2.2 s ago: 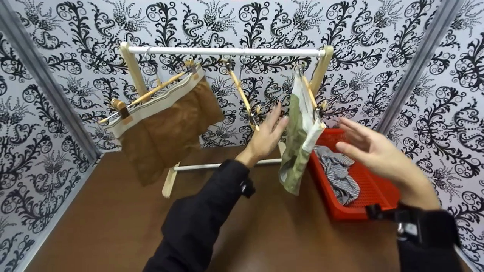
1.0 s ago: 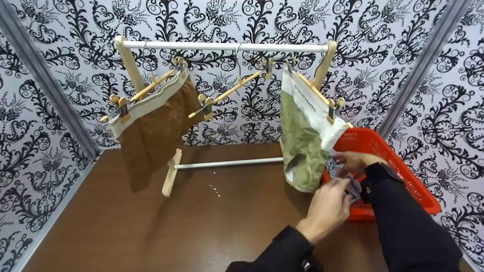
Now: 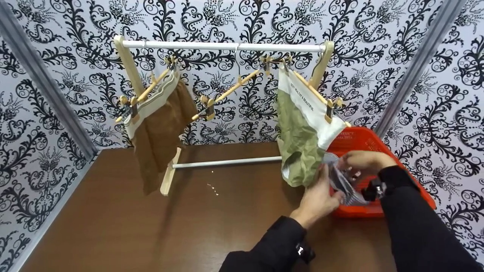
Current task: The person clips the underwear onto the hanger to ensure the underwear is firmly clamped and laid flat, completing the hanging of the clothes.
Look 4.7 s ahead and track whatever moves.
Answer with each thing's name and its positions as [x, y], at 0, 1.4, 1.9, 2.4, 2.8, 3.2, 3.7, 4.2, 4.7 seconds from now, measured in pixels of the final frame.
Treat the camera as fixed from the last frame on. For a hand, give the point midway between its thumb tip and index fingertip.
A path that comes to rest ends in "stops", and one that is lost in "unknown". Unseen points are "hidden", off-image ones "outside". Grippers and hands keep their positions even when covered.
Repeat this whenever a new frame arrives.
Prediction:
gray striped boxer shorts: [344, 184] [254, 231] [238, 241] [231, 236] [234, 222] [236, 209] [234, 225] [238, 225] [238, 228]
left hand: [336, 179] [254, 202] [232, 221] [236, 205] [218, 192] [203, 193] [204, 211] [208, 222] [201, 238]
right hand: [338, 173] [286, 215] [266, 227] [244, 229] [251, 215] [267, 190] [263, 219] [270, 217] [278, 227]

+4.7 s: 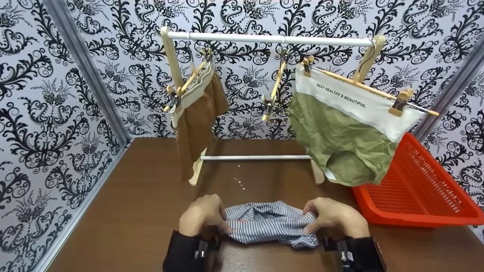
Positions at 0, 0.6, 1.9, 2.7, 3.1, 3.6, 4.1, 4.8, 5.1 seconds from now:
gray striped boxer shorts: [268, 224] [271, 228] [280, 224] [290, 204] [291, 204] [290, 203] [272, 193] [277, 213] [275, 221]
left hand: [229, 230] [230, 234] [247, 229] [246, 226] [249, 233] [241, 225] [225, 169] [215, 167] [219, 181]
right hand: [307, 227] [311, 223] [313, 208] [323, 170] [321, 170] [324, 169] [335, 165] [346, 172] [330, 181]

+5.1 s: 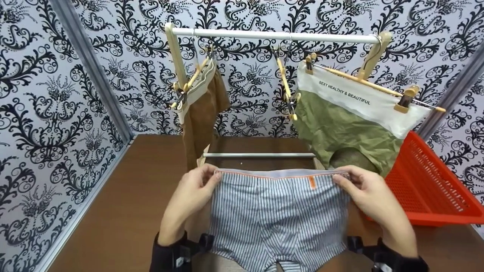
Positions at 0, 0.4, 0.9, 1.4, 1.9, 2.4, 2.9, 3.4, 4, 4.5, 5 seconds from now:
left hand: [223, 178] [227, 182] [224, 179] [237, 188] [255, 221] [255, 217] [260, 222] [259, 222] [264, 146] [272, 91] [276, 78]
right hand: [334, 178] [322, 183] [318, 182] [303, 196] [297, 218] [294, 222] [293, 222] [293, 221] [322, 137] [325, 107] [324, 102]

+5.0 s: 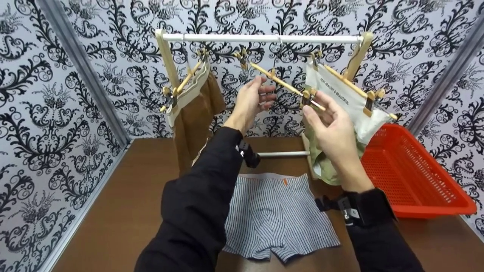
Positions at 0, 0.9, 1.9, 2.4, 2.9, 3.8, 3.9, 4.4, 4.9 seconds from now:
wooden clip hanger: [276, 79] [281, 72] [279, 106] [276, 116] [271, 135] [260, 164] [261, 165] [261, 169] [262, 170]
left hand: [266, 79] [276, 65] [273, 100] [260, 106] [228, 120] [224, 159] [225, 160] [228, 167] [228, 171]
right hand: [311, 101] [309, 101] [325, 126] [321, 132] [318, 139] [296, 165] [296, 167] stops

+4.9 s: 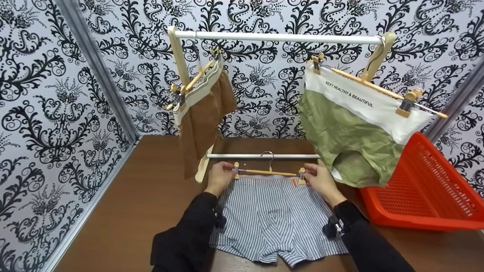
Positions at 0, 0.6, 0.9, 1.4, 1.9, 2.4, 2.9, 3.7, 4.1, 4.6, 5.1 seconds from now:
gray striped boxer shorts: [273, 219] [273, 219] [273, 219] [273, 219] [273, 219] [273, 219] [252, 220] stops
wooden clip hanger: [270, 172] [273, 174] [273, 173] [273, 175] [269, 174] [285, 174] [278, 175] [276, 174] [279, 176] stops
left hand: [236, 172] [237, 179] [237, 180] [233, 179] [228, 178] [230, 181] [227, 179] [227, 178] [234, 185] stops
right hand: [307, 172] [307, 176] [307, 176] [307, 175] [279, 173] [246, 172] [242, 172] [241, 177] [242, 174] [238, 171] [236, 173]

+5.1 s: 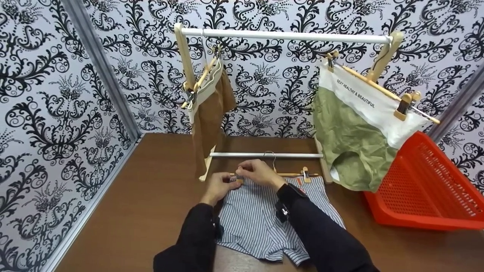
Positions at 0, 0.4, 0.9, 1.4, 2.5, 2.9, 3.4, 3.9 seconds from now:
left hand: [240, 185] [236, 179] [237, 179] [238, 179] [236, 177] stops

